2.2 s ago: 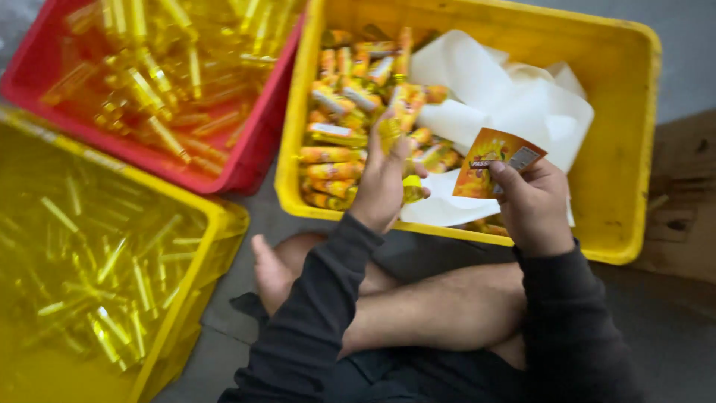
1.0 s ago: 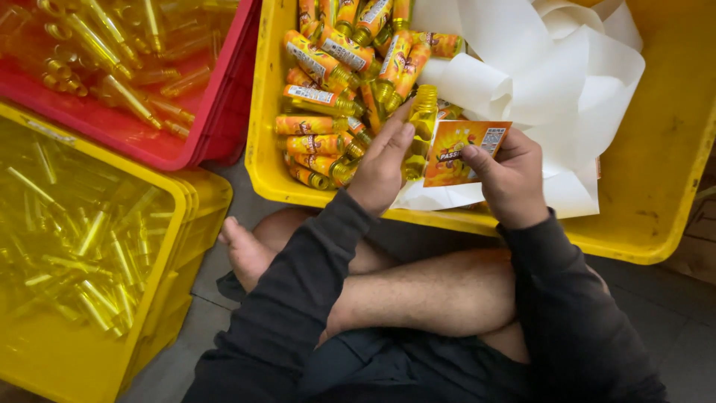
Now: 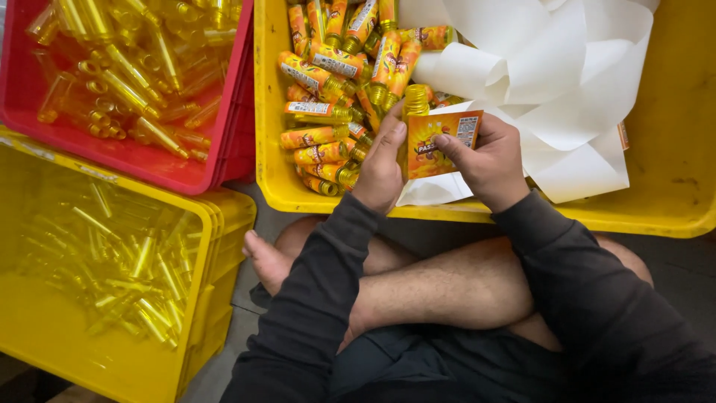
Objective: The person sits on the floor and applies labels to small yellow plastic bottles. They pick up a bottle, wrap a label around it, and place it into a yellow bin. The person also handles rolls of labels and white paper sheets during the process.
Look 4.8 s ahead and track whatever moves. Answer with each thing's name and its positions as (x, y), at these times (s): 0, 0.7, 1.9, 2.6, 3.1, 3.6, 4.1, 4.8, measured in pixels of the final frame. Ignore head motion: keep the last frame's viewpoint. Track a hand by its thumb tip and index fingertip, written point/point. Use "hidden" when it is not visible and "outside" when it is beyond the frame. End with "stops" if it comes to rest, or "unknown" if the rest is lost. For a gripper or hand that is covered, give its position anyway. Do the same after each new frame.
small yellow plastic bottle: (416, 118) (422, 126) (427, 141) (427, 137) (441, 146) (443, 142) (415, 157) (369, 101)
orange printed label: (442, 144) (442, 143) (439, 151) (443, 145) (445, 150) (448, 148) (426, 159) (378, 96)
white backing paper strip: (543, 78) (543, 78) (543, 78) (543, 78) (543, 78) (543, 78) (543, 78) (533, 95)
left hand: (395, 128)/(411, 98) (414, 140)/(422, 100) (413, 137)/(430, 112) (430, 156)/(426, 103) (443, 176)/(442, 133) (439, 167)/(441, 126) (437, 167)/(426, 148) (373, 118)/(352, 91)
right hand: (440, 140)/(446, 128) (438, 142)/(444, 131) (452, 129)/(453, 137) (473, 123)/(466, 135) (467, 122)/(466, 139) (453, 136)/(459, 129) (425, 174)/(437, 136) (452, 138)/(463, 105)

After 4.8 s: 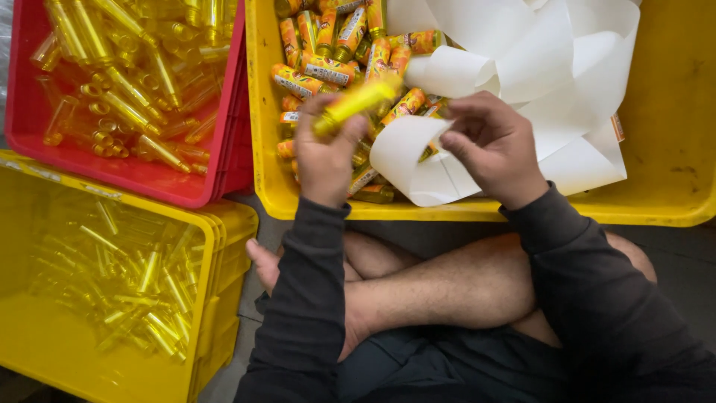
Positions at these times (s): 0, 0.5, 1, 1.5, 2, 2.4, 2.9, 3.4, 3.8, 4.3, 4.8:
small yellow plastic bottle: (356, 105) (352, 45) stops
orange printed label: (364, 100) (384, 21) (384, 21) (384, 21) (384, 21) hidden hidden hidden hidden hidden hidden
white backing paper strip: (520, 90) (520, 93) (519, 80) (516, 66) (508, 67) (485, 65) (494, 58) (480, 55) (481, 57) (479, 55) (485, 53)
roll of orange labels: hidden hidden hidden hidden hidden hidden (578, 121) (558, 91) (579, 96) (593, 100) (578, 109)
left hand: (360, 122)/(338, 97) (395, 142)/(381, 105) (436, 181)/(443, 153) (415, 146)/(404, 109) (427, 165)/(431, 137) (425, 155)/(424, 111) (428, 152)/(428, 105) (428, 152)/(426, 104) (428, 152)/(425, 101) (431, 154)/(429, 103) (438, 165)/(439, 110)
right hand: (438, 137)/(447, 104) (391, 204)/(417, 143) (490, 138)/(473, 136) (545, 114)/(611, 48) (600, 49)/outside (598, 88)/(615, 37) (576, 115)/(626, 63) (581, 129)/(584, 113) (602, 134)/(605, 121) (609, 143)/(613, 133) (579, 123)/(574, 112)

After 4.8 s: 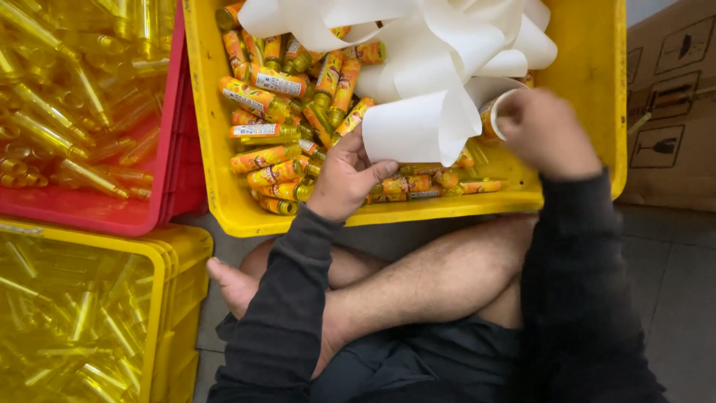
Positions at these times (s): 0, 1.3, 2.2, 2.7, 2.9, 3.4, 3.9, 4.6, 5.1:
orange printed label: hidden (384, 134) (389, 122) (419, 137) (532, 50) (345, 136) (374, 131) (205, 187) (143, 94)
white backing paper strip: (425, 65) (408, 56) (416, 57) (413, 66) (407, 71) (407, 58) stops
left hand: (392, 170)/(388, 118) (360, 143)/(358, 124) (385, 172)/(388, 166) (393, 180)/(401, 165) (376, 173)/(370, 134) (339, 155)/(327, 119) (341, 158)/(335, 129) (148, 149)/(135, 144) (157, 89)/(126, 60)
right hand: (508, 127)/(503, 118) (410, 149)/(405, 140) (386, 159)/(378, 137) (423, 126)/(416, 126) (602, 49)/(566, 57) (356, 168)/(373, 115) (393, 134)/(398, 126) (227, 221)/(228, 198) (155, 135)/(157, 106)

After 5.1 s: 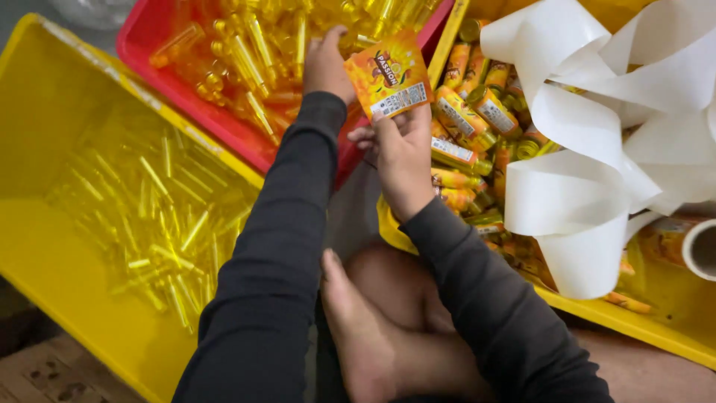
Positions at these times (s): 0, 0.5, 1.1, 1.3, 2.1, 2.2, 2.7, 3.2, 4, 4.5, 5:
small yellow plastic bottle: hidden (321, 36) (557, 117) (570, 152) (604, 181) (596, 191) (577, 180) (585, 180) (602, 185) (600, 186) (620, 192)
orange printed label: (388, 76) (383, 94) (665, 207) (714, 198) (670, 252) (672, 248) (650, 217) (637, 210) (625, 212) (621, 212) (631, 215)
left hand: (354, 64)/(345, 30) (313, 53)/(297, 36) (553, 142)/(553, 134) (553, 176)/(560, 146) (602, 197)/(609, 147) (593, 203)/(608, 155) (567, 176)/(577, 152) (576, 173)/(584, 151) (579, 175)/(601, 155) (578, 178)/(598, 157) (619, 198)/(623, 162)
right hand: (380, 118)/(390, 91) (376, 141)/(391, 107) (658, 248)/(691, 200) outside (686, 258)/(695, 242) (687, 252)/(688, 236) (679, 205)/(658, 206) (659, 200)/(645, 199) (643, 206)/(635, 200) stops

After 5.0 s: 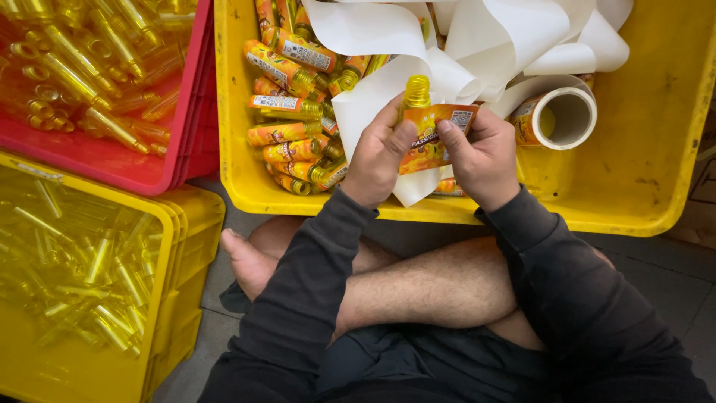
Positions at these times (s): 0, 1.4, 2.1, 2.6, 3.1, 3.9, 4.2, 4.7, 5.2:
small yellow plastic bottle: (416, 119) (414, 133) (437, 132) (440, 126) (419, 136) (411, 133) (410, 129) (279, 56) (335, 102)
orange printed label: (436, 138) (433, 147) (442, 141) (444, 134) (429, 138) (421, 137) (422, 129) (272, 38) (340, 99)
white backing paper strip: (464, 50) (464, 50) (464, 50) (464, 50) (464, 50) (464, 50) (464, 50) (461, 28) (459, 37)
left hand: (407, 125)/(418, 88) (396, 118)/(420, 103) (437, 166)/(429, 103) (429, 148)/(424, 103) (423, 142)/(415, 116) (406, 134)/(397, 111) (419, 139)/(406, 106) (310, 84)/(292, 48) (429, 146)/(399, 83)
right hand: (443, 123)/(441, 123) (463, 110)/(452, 148) (462, 110)/(459, 130) (455, 117)/(457, 127) (419, 151)/(435, 125) (433, 150)/(435, 117) (451, 126)/(444, 107) (441, 179)/(412, 120) (477, 102)/(489, 95)

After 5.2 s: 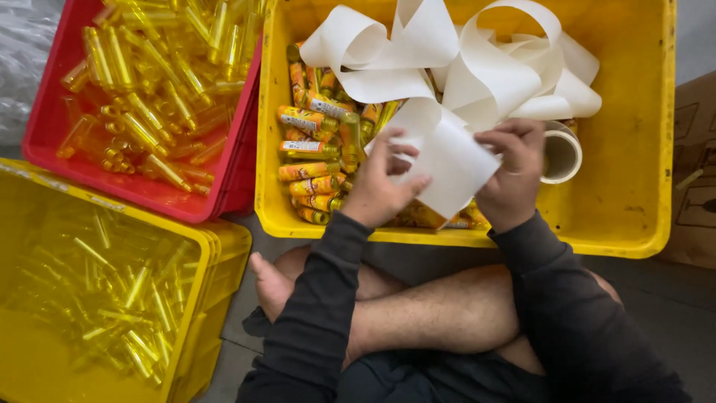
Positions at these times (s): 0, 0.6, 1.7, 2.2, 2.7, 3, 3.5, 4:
orange printed label: hidden hidden (457, 129) (439, 155) (521, 125) (540, 120) (391, 166) (326, 163)
left hand: (429, 181)/(403, 131) (413, 155)/(396, 121) (437, 177)/(436, 169) (432, 180)/(445, 181) (420, 182)/(422, 159) (403, 167)/(385, 138) (372, 169)/(357, 135) (312, 175)/(286, 142)
right hand: (467, 145)/(476, 139) (439, 170)/(441, 159) (472, 144)/(470, 135) (444, 174)/(439, 170) (563, 109)/(558, 114) (541, 151)/(563, 125) (392, 199)/(408, 179) (331, 176)/(325, 171)

